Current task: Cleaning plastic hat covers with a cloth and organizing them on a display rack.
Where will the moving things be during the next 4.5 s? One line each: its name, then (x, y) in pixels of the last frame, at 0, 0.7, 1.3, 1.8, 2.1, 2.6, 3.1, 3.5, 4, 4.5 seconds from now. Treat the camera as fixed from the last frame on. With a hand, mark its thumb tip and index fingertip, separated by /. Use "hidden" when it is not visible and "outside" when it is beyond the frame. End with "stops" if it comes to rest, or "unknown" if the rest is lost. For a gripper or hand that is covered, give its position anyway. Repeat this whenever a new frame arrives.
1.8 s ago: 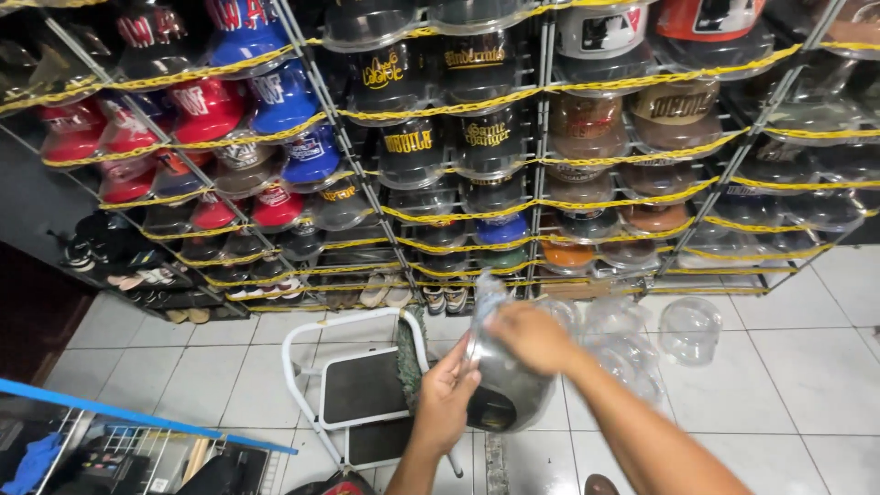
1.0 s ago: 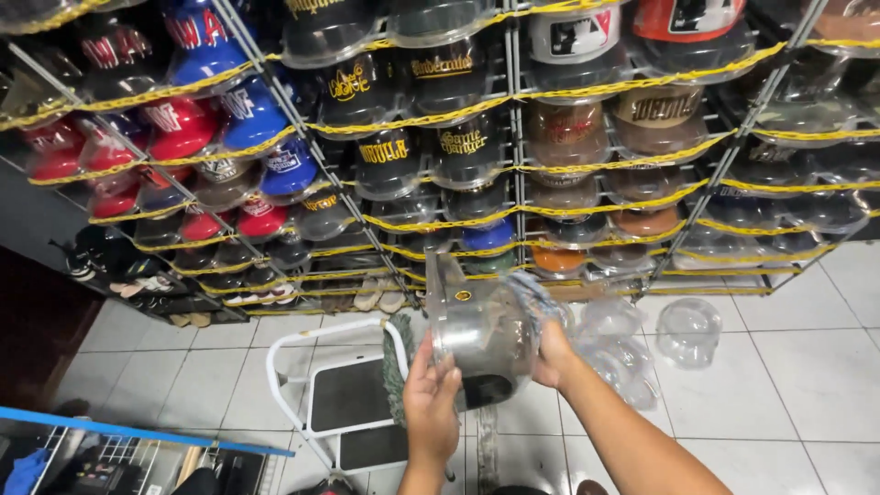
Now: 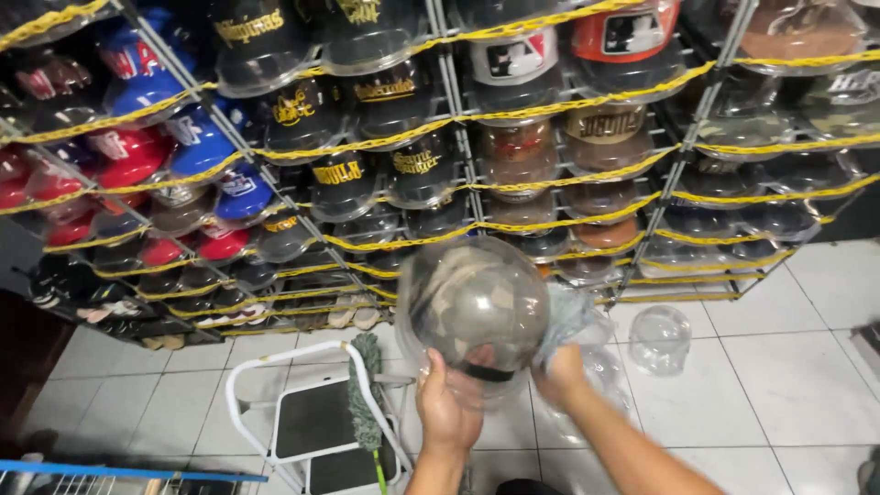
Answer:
camouflage cap in clear plastic cover: (474, 316) (455, 335) (403, 347) (382, 336) (400, 349) (446, 363) (462, 319) (512, 365) (443, 349) (383, 380)
blue checkered cloth: (567, 319) (503, 276) (412, 434) (409, 424) (492, 349) (532, 330) (509, 315) (520, 278) (471, 271) (395, 304)
left hand: (432, 350)/(458, 335) (436, 382)/(431, 397) (342, 388)/(374, 384) (328, 383)/(356, 364) (357, 407)/(378, 389) (377, 369)/(398, 362) (467, 366)/(463, 345) (495, 384)/(496, 395) (447, 390)/(442, 353) (340, 428)/(324, 447)
right hand: (544, 326)/(552, 293) (496, 288)/(486, 256) (440, 457)/(424, 430) (448, 397)/(423, 375) (474, 358)/(448, 347) (522, 340)/(509, 347) (492, 370)/(476, 330) (502, 291)/(509, 329) (458, 291)/(457, 330) (418, 245)/(371, 314)

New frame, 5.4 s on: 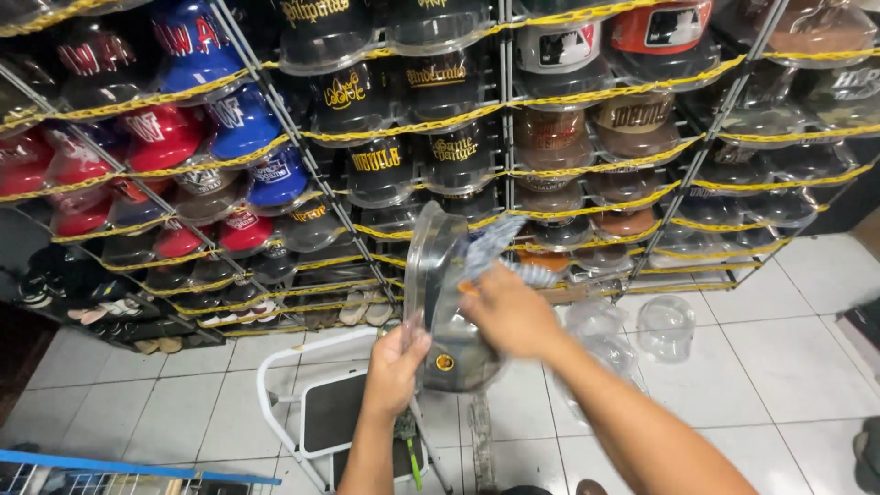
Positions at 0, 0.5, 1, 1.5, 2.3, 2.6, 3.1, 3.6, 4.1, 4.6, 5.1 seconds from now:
camouflage cap in clear plastic cover: (447, 309) (497, 308) (531, 270) (503, 284) (529, 359) (525, 350) (554, 350) (541, 312) (509, 250) (513, 293) (549, 341)
blue checkered cloth: (498, 252) (556, 254) (621, 308) (535, 311) (523, 247) (567, 244) (574, 227) (617, 352) (552, 356) (616, 310) (659, 319)
left hand: (426, 337)/(427, 317) (462, 323)/(451, 306) (495, 297)/(494, 275) (498, 336)/(501, 329) (482, 358)/(484, 336) (475, 355)/(485, 335) (513, 340)/(520, 327) (495, 309)/(503, 296) (472, 274)/(478, 267) (367, 319)/(399, 293) (435, 389)/(441, 384)
right hand: (460, 296)/(473, 284) (549, 254)/(528, 273) (603, 360)/(577, 343) (522, 385)/(540, 346) (530, 241)/(527, 255) (568, 245)/(579, 260) (586, 240)/(590, 262) (588, 310)/(586, 318) (567, 334)/(550, 329) (591, 311)/(575, 306) (585, 298)/(574, 308)

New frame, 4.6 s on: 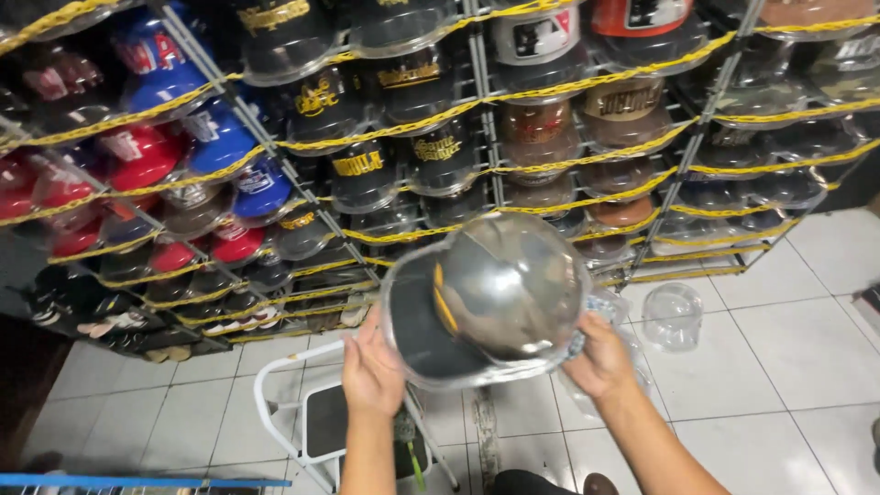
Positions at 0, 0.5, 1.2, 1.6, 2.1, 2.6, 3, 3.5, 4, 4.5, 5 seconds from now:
camouflage cap in clear plastic cover: (492, 300) (529, 349) (471, 324) (473, 290) (493, 279) (524, 277) (550, 279) (550, 294) (563, 287) (557, 314) (571, 340)
blue checkered cloth: (600, 313) (644, 322) (537, 253) (547, 301) (574, 293) (562, 321) (572, 254) (595, 280) (652, 308) (652, 280) (636, 255)
left hand: (343, 334)/(378, 303) (412, 404)/(419, 397) (447, 400)/(453, 354) (506, 354)/(485, 313) (481, 319)/(508, 280) (504, 324)/(497, 305) (537, 312)/(513, 290) (555, 332)/(525, 300) (510, 335)/(505, 310) (479, 307)/(472, 289) (491, 320)/(481, 302)
right hand: (574, 316)/(557, 310) (568, 301)/(558, 312) (565, 276)/(525, 272) (530, 364)/(530, 323) (592, 325)/(588, 267) (552, 375)/(538, 351) (567, 302)/(539, 273) (622, 308)/(593, 287) (637, 283)/(623, 292) (635, 289)/(633, 287) (620, 275)/(644, 294)

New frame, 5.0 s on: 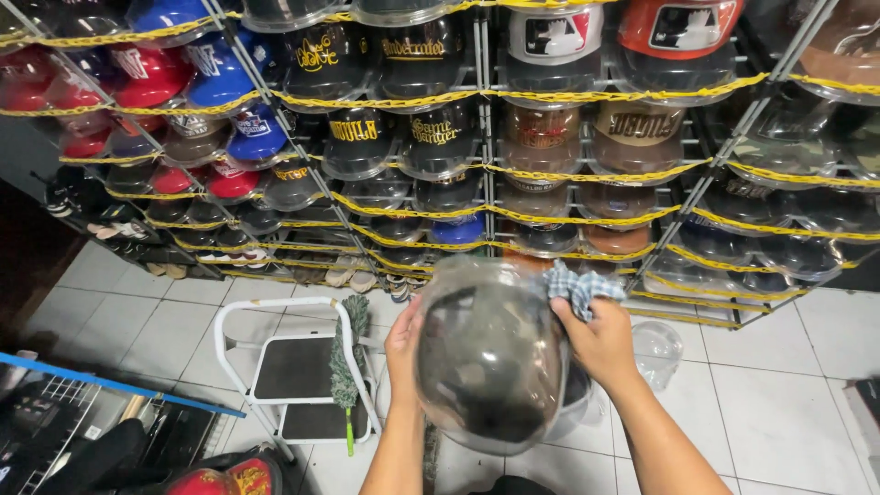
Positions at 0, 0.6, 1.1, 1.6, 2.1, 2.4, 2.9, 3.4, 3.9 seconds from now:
camouflage cap in clear plastic cover: (492, 355) (502, 373) (502, 377) (478, 355) (488, 294) (495, 274) (476, 261) (456, 276) (432, 296)
blue checkered cloth: (580, 287) (560, 282) (554, 283) (563, 325) (583, 357) (575, 340) (554, 348) (530, 356) (492, 388)
left hand: (422, 316)/(419, 295) (425, 334)/(426, 316) (420, 335)/(429, 320) (398, 318)/(401, 315) (426, 328)/(419, 311) (456, 348)/(435, 318) (440, 333)/(424, 301) (355, 297)/(363, 276) (310, 265)/(327, 248)
right hand: (558, 303)/(577, 328) (548, 289)/(552, 292) (543, 291)/(541, 296) (548, 333)/(546, 338) (571, 321)/(566, 325) (567, 302)/(561, 312) (547, 321)/(550, 320) (520, 341)/(516, 323) (485, 353)/(487, 336)

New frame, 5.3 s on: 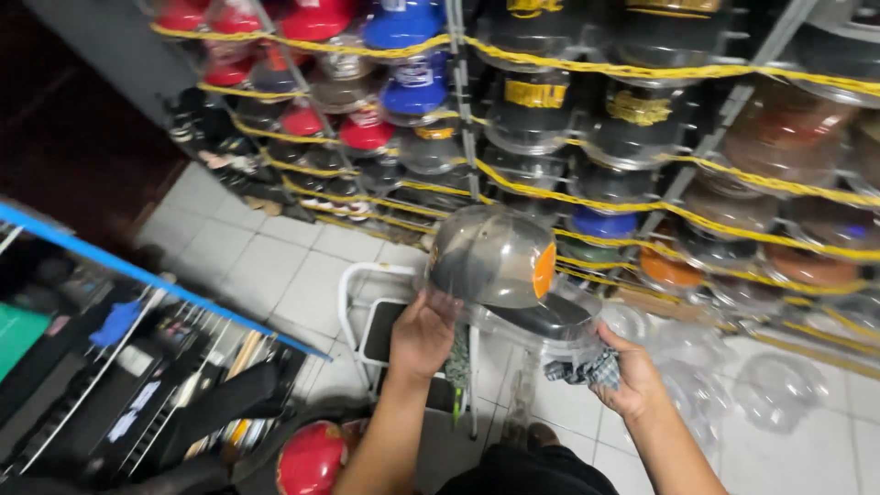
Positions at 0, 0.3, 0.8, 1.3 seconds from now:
camouflage cap in clear plastic cover: (506, 275) (505, 255) (532, 268) (483, 263)
blue checkered cloth: (584, 370) (579, 349) (609, 325) (571, 278)
left hand: (423, 295)/(430, 288) (422, 275)/(448, 270) (481, 286)/(465, 281) (479, 324)/(435, 300)
right hand: (595, 327)/(584, 323) (592, 305)/(578, 301) (599, 294)/(580, 287) (551, 299)/(543, 284)

